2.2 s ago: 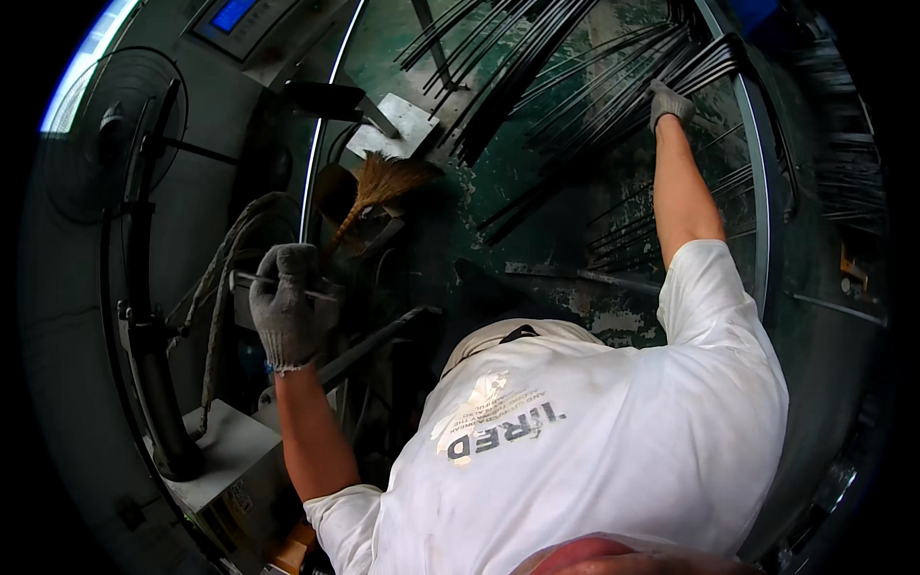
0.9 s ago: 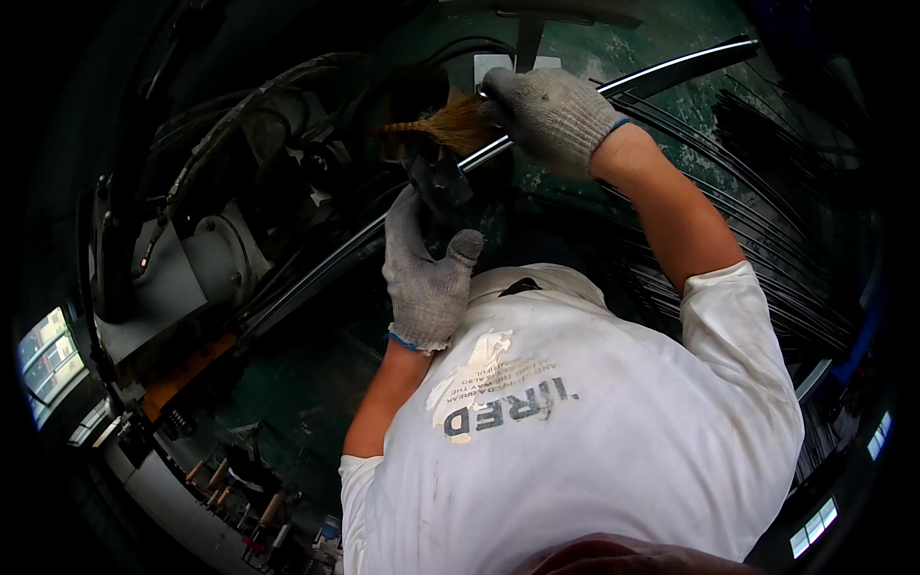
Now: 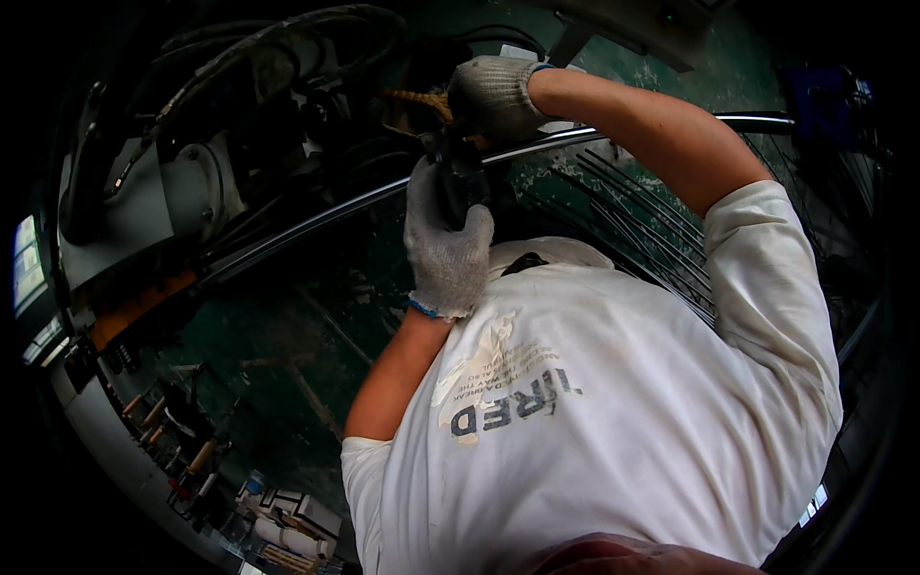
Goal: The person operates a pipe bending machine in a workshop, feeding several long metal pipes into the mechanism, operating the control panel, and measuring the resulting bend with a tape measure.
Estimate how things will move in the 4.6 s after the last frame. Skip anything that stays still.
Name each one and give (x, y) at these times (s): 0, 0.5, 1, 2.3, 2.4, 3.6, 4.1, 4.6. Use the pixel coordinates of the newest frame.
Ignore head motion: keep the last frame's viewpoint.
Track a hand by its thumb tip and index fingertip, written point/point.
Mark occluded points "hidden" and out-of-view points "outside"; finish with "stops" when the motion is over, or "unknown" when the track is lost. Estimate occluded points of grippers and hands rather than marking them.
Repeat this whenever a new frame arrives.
left hand: (477, 210)/(444, 162) (475, 213)/(452, 160) (478, 210)/(462, 160) (468, 230)/(441, 161) (468, 230)/(439, 163) (469, 227)/(443, 159) (469, 228)/(448, 158) (473, 216)/(457, 159)
right hand: (459, 133)/(470, 127) (450, 141)/(464, 126) (439, 144)/(455, 125) (449, 145)/(461, 140) (449, 146)/(461, 140) (466, 131)/(454, 131) (452, 121)/(470, 120) (455, 132)/(468, 124)

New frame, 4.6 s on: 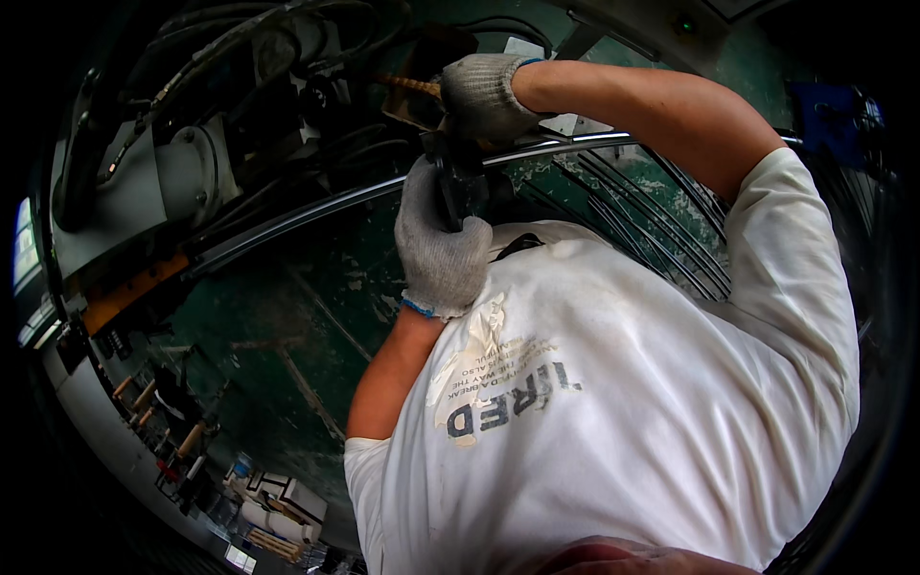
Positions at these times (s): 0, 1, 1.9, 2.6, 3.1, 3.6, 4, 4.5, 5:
metal hex key: (444, 122) hidden hidden (448, 120) hidden hidden hidden (475, 127) (468, 129)
right hand: (456, 130)/(470, 121) (464, 131)/(462, 129) (472, 125)/(457, 122) (455, 135)/(473, 116) (443, 131)/(462, 122) (439, 138)/(452, 126) (464, 156)/(470, 141) (498, 145)/(471, 136) (499, 145)/(464, 129)

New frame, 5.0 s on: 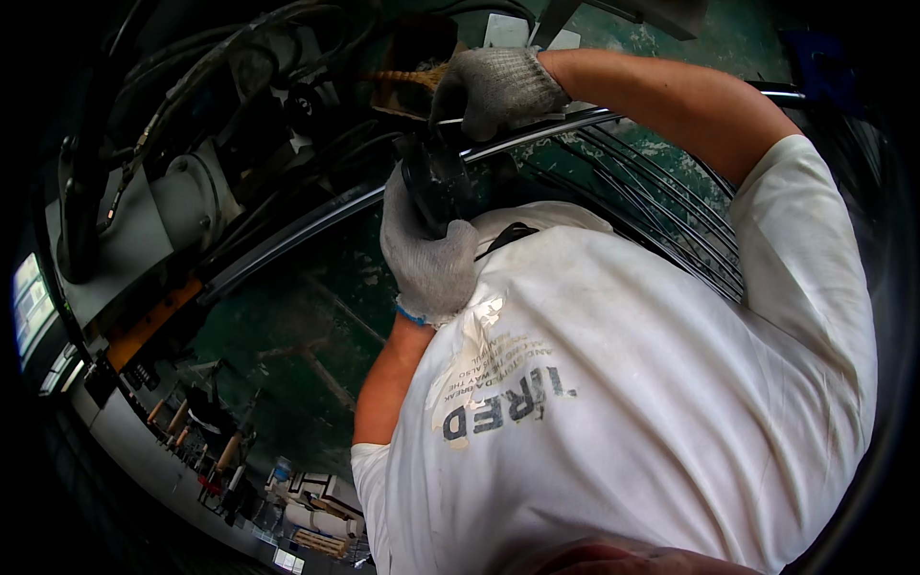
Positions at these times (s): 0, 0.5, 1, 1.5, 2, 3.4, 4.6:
metal hex key: (448, 122) (450, 122) (449, 121) (448, 124) hidden (408, 119) hidden
right hand: (482, 135)/(445, 122) (480, 138)/(450, 122) (473, 141)/(447, 124) (477, 140)/(448, 123) (452, 140)/(439, 129) (426, 112)/(429, 97) (446, 124)/(431, 124)

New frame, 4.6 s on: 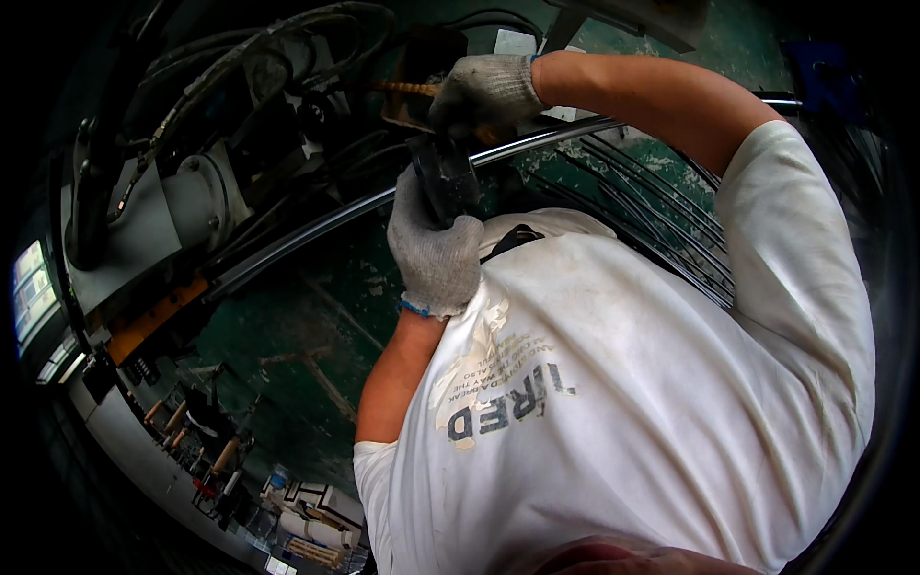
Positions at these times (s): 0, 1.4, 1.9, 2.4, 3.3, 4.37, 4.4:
black metal stop block: (446, 178) (447, 174) (449, 176) (447, 174) (451, 179) (291, 384) (291, 384)
left hand: (463, 220)/(444, 157) (464, 220)/(446, 160) (463, 219)/(447, 161) (464, 219)/(449, 160) (461, 219)/(450, 166) (328, 309)/(320, 294) (321, 316)/(314, 302)
right hand: (456, 130)/(442, 130) (453, 122)/(440, 120) (455, 122)/(439, 127) (464, 123)/(443, 134) (452, 124)/(459, 122) (129, 273)/(116, 279) (115, 295)/(104, 303)

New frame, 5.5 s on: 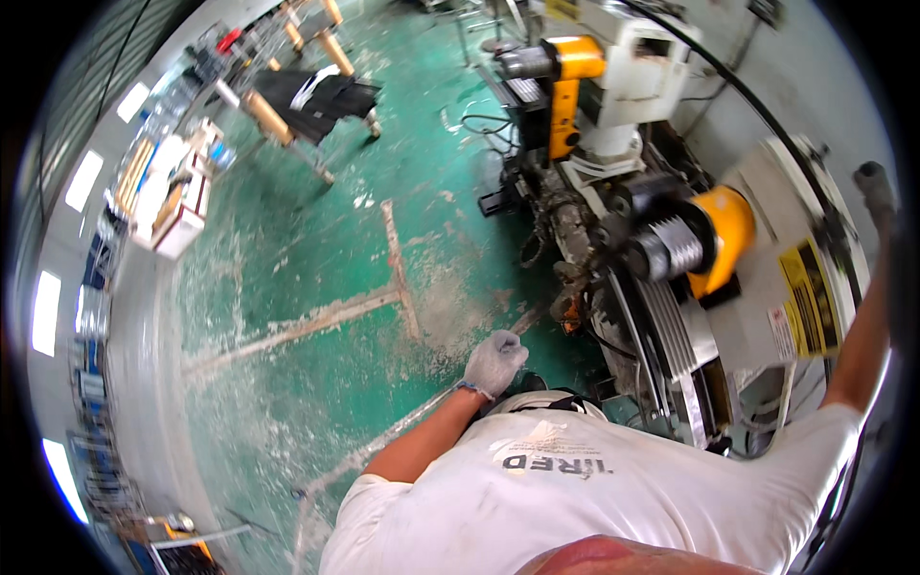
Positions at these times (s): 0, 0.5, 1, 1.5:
left hand: (522, 354)/(514, 350) (432, 238)/(432, 242) (319, 212)/(322, 216) (283, 163)/(285, 166)
right hand: (856, 176)/(858, 173) outside (342, 124)/(348, 113) (326, 133)/(337, 125)

